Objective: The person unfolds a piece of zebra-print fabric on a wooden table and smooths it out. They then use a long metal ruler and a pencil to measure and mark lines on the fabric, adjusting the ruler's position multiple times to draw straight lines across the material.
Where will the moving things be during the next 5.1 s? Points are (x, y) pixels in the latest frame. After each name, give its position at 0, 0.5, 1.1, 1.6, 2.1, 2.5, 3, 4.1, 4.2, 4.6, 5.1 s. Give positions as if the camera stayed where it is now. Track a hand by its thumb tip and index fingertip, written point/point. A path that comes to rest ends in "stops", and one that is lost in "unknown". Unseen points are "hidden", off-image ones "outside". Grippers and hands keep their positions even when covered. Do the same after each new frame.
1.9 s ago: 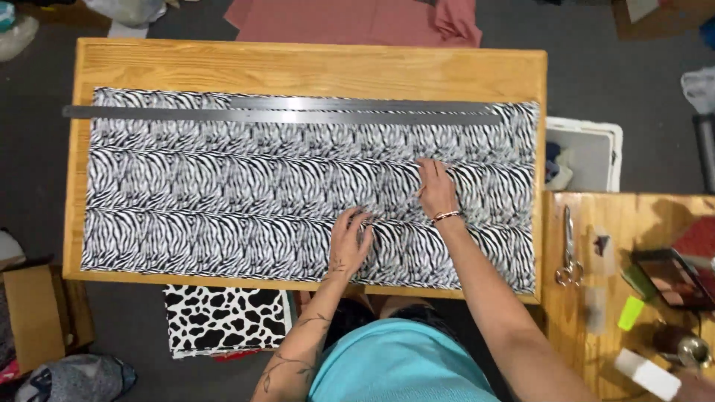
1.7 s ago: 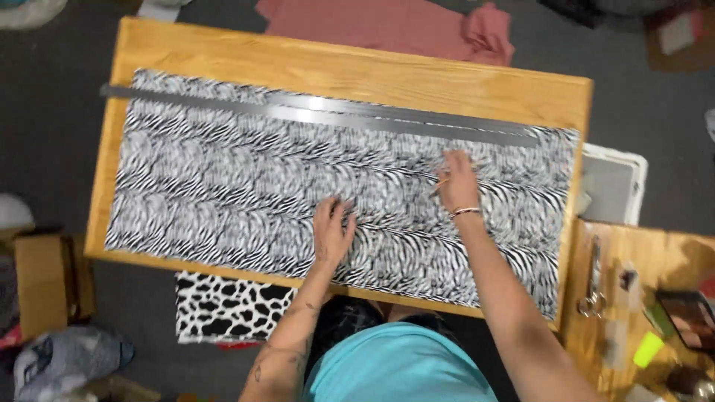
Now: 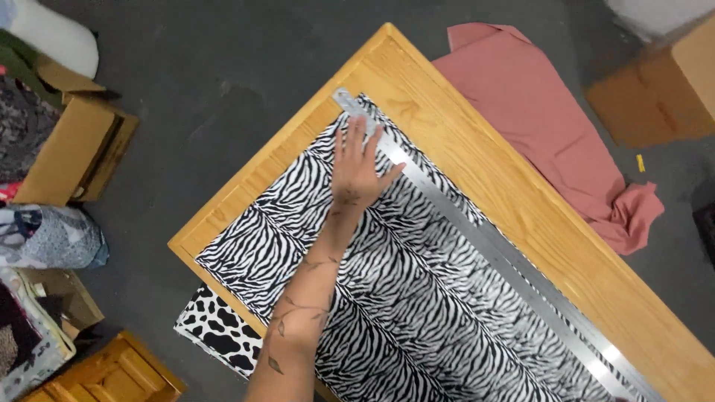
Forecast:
long metal ruler: (508, 274) (490, 257) (513, 277) (501, 271) (447, 215) (424, 218) (321, 95) (453, 253) (457, 244) (462, 233) (468, 230)
orange pencil: hidden hidden outside outside (480, 283) (367, 149) (364, 126) (386, 185) (399, 229) (455, 320) (491, 359)
left hand: (409, 162)/(381, 126) (401, 158)/(377, 120) (417, 177)/(387, 123) (417, 178)/(381, 121) (412, 167)/(366, 105) (397, 150)/(369, 112) (329, 198)/(282, 154) (367, 169)/(340, 135) (386, 154)/(367, 119) (400, 144)/(365, 108) (415, 160)/(366, 105)

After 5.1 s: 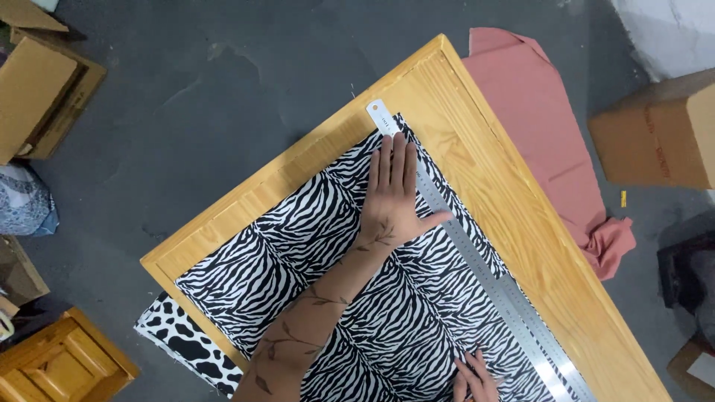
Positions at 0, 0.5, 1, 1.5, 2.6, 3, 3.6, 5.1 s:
long metal ruler: (508, 310) (520, 337) (550, 359) (538, 341) (533, 339) (541, 347) (545, 353) (508, 290)
left hand: (454, 214)/(411, 144) (457, 234)/(412, 146) (468, 247)/(438, 166) (488, 265)/(451, 182) (474, 251)/(430, 169) (488, 258)/(443, 174) (460, 230)/(430, 177) (454, 202)/(408, 138)
right hand: (463, 371)/(456, 358) outside/(473, 382) outside outside outside outside outside unknown

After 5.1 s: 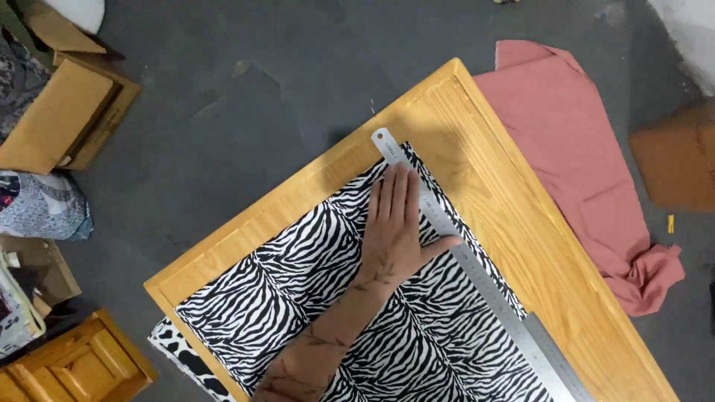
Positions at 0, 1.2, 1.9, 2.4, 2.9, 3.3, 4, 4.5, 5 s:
long metal ruler: (527, 346) (516, 339) (505, 325) stops
shorter metal ruler: (572, 380) (572, 380) outside outside outside outside outside outside outside
left hand: (467, 244)/(417, 173) (458, 244)/(433, 179) outside outside outside outside outside outside outside

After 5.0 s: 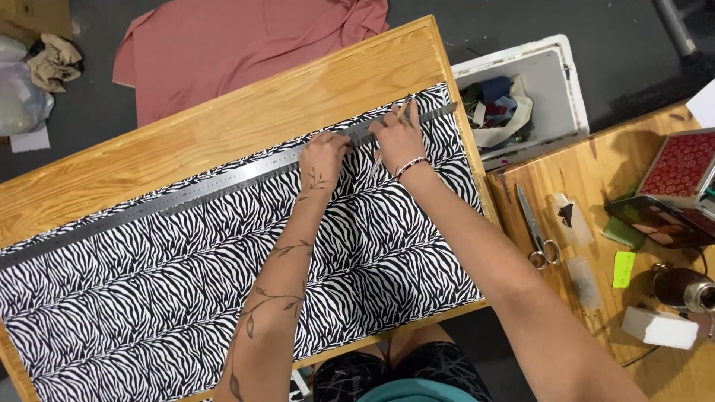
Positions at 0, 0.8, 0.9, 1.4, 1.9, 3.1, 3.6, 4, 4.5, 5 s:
shorter metal ruler: (313, 152) (290, 162) (289, 160) (297, 155) (309, 149) stops
orange pencil: (398, 118) (397, 111) (397, 112) (393, 113) (375, 116) stops
left hand: (342, 147)/(345, 139) (336, 162)/(333, 141) (348, 165)/(340, 140) (375, 162)/(373, 137) (372, 162)/(368, 142) (373, 156)/(369, 141) stops
right hand: (378, 154)/(373, 131) (381, 147)/(375, 122) (380, 147)/(375, 123) (375, 130)/(373, 117) (356, 135)/(364, 132) (361, 127)/(369, 126) stops

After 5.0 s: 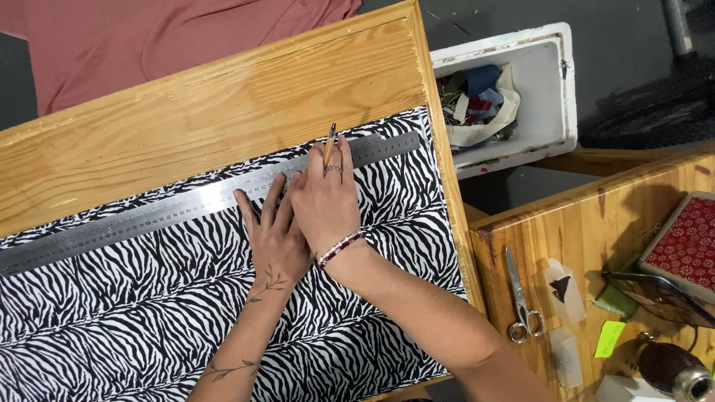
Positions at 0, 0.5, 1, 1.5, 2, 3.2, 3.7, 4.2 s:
long metal ruler: (123, 223) (123, 223) (123, 223) (123, 223) (123, 223) (123, 223) (123, 223) (95, 232)
shorter metal ruler: (227, 197) (227, 197) (227, 197) (227, 197) (227, 197) (234, 173) (217, 151) (201, 129)
orange pencil: (328, 152) (328, 151) (328, 152) (328, 151) (331, 152) (347, 159) (342, 108) (287, 250)
left hand: (317, 211)/(310, 189) (317, 211)/(308, 189) (316, 212)/(308, 190) (316, 211)/(308, 191) (317, 212)/(309, 191) (103, 227)/(87, 217) (21, 255)/outside (8, 340)/outside
right hand: (298, 170)/(313, 162) (297, 170)/(314, 162) (297, 171)/(314, 162) (297, 171)/(314, 160) (297, 172)/(316, 160) (316, 170)/(317, 147) (334, 117)/(322, 108) (259, 256)/(268, 217)

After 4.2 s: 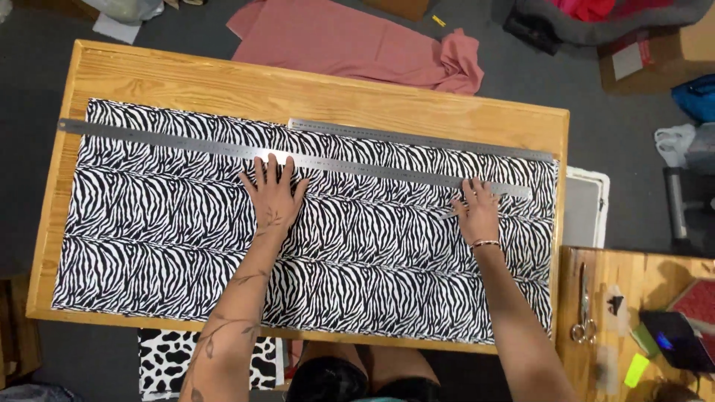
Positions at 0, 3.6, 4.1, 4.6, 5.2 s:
long metal ruler: (293, 160) (281, 302) (284, 302) (280, 286) (242, 287)
orange pencil: (471, 201) hidden hidden hidden (459, 333)
left hand: (308, 176)/(291, 158) (103, 283)/(56, 291) (104, 283)/(52, 292) (109, 291)/(49, 285) (145, 280)/(75, 278)

